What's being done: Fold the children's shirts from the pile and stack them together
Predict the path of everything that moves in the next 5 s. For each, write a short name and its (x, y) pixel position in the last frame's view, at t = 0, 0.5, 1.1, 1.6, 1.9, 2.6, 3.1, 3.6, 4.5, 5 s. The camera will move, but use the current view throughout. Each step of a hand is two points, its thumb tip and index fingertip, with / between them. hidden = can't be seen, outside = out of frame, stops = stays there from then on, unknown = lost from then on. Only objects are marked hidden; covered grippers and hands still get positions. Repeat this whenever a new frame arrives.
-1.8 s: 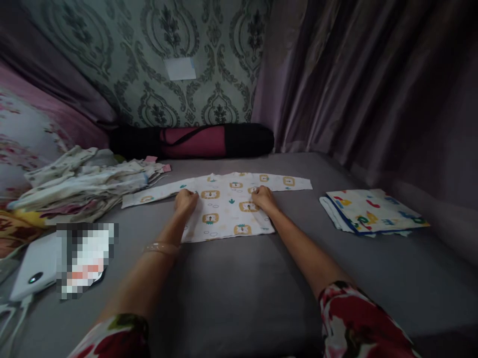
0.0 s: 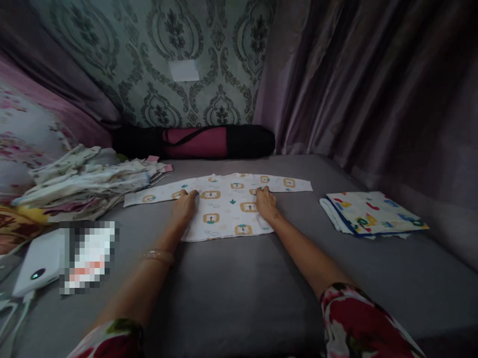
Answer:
left hand: (193, 198)/(197, 193) (225, 209)/(226, 203) (208, 220)/(206, 208) (204, 224)/(204, 211) (203, 225)/(203, 212) (202, 226)/(203, 213) (203, 226)/(204, 213) (204, 226)/(204, 213) (252, 182)/(255, 182) (262, 190)/(256, 179)
right hand: (260, 198)/(257, 194) (234, 206)/(233, 197) (244, 217)/(244, 204) (267, 230)/(261, 216) (278, 220)/(271, 217) (304, 187)/(307, 186) (301, 188)/(302, 185) (292, 164)/(289, 162) (294, 160)/(290, 156) unknown

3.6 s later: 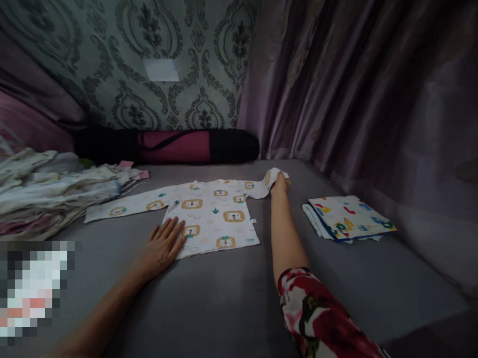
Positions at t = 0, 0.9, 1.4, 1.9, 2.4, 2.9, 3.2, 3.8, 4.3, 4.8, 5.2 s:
white lion-print children's shirt: (210, 214) (211, 209) (213, 207) (214, 205) (213, 207) (211, 208) (211, 210) (211, 212) (212, 211) (210, 213) (206, 213)
left hand: (182, 239)/(184, 223) (236, 188)/(239, 188) (246, 196)/(241, 184) (249, 198)/(241, 182) (236, 188)/(231, 178) (197, 177)/(201, 183) (188, 174)/(199, 184) (190, 187)/(189, 177) (191, 190)/(191, 183) stops

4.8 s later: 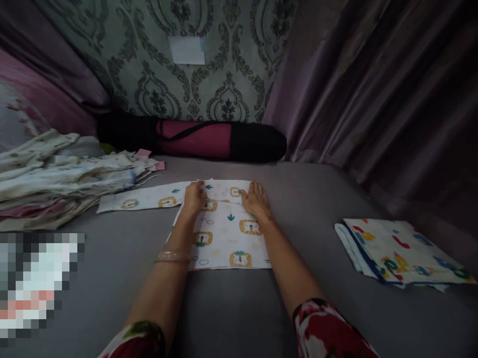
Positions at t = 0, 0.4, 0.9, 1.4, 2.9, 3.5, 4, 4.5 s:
left hand: (202, 192)/(205, 182) (202, 191)/(203, 182) (211, 193)/(212, 180) (210, 192)/(208, 185) (203, 194)/(200, 188) (129, 203)/(127, 203) (123, 203)/(120, 201) (124, 201)/(121, 199)
right hand: (243, 190)/(251, 183) (243, 190)/(252, 183) (214, 197)/(213, 183) (224, 195)/(228, 184) (246, 192)/(253, 183) (247, 192)/(253, 183) (246, 191)/(253, 184) (206, 191)/(205, 184)

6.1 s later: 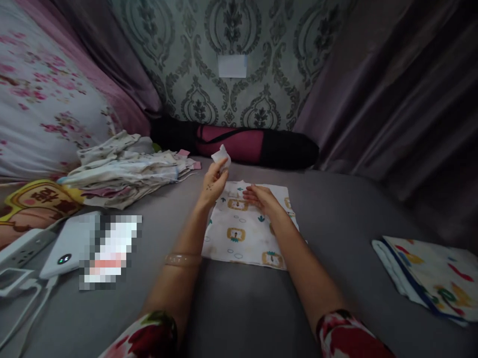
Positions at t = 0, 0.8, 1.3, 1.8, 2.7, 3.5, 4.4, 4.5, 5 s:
left hand: (229, 171)/(229, 158) (220, 183)/(220, 175) (224, 192)/(226, 180) (225, 198)/(230, 190) (231, 185)/(226, 187) (224, 186)/(222, 187) (246, 193)/(246, 186) (244, 193)/(242, 184) (237, 192)/(231, 183)
right hand: (251, 185)/(245, 189) (258, 193)/(258, 192) (277, 185)/(274, 183) (284, 193)/(282, 189) (282, 196)/(279, 194) (279, 196)/(274, 194) (249, 199)/(247, 189) (249, 198)/(249, 189) (264, 196)/(270, 188)

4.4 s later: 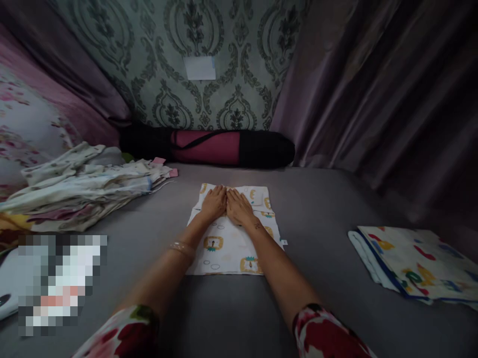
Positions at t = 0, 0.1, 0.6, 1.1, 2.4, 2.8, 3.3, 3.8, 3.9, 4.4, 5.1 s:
white lion-print children's shirt: (233, 227) (233, 227) (233, 227) (233, 227) (233, 227) (233, 227) (233, 227) (233, 227) (232, 227) (232, 228) (233, 241)
left hand: (225, 197)/(226, 189) (224, 196)/(221, 187) (216, 196)/(211, 187) (211, 194)/(209, 187) (219, 195)/(213, 186) (211, 197)/(208, 189) (195, 215)/(186, 204) (191, 254)/(188, 231) (190, 257)/(193, 240) (180, 263)/(191, 249) (169, 290)/(187, 272)
right hand: (228, 202)/(227, 192) (228, 202)/(228, 191) (244, 197)/(250, 188) (253, 196)/(260, 189) (240, 195)/(243, 186) (252, 196)/(256, 187) (270, 213)/(272, 202) (280, 255)/(272, 242) (280, 267)/(271, 253) (284, 262)/(272, 257) (294, 284)/(275, 281)

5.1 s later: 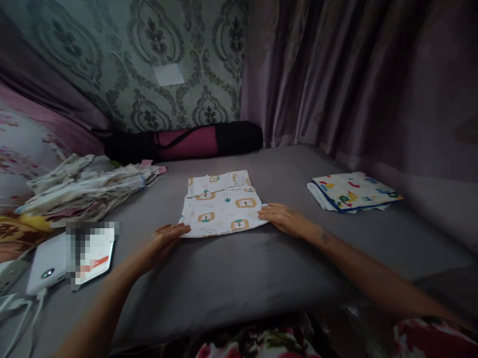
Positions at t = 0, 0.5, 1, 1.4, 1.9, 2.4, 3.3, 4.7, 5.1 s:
white lion-print children's shirt: (222, 204) (221, 204) (221, 197) (223, 192) stops
left hand: (180, 239)/(190, 230) (183, 228)/(188, 228) (188, 194)/(191, 196) (190, 184)/(192, 186) (192, 185)/(192, 185) (188, 186)/(188, 189) (216, 190)/(214, 183) (199, 186)/(192, 180) (202, 189)/(195, 185)
right hand: (268, 219)/(256, 221) (268, 216)/(256, 215) (253, 185)/(251, 185) (250, 176)/(250, 177) (249, 176)/(249, 177) (249, 176)/(251, 179) (219, 192)/(216, 184) (236, 181)/(241, 173) (237, 185)/(243, 176)

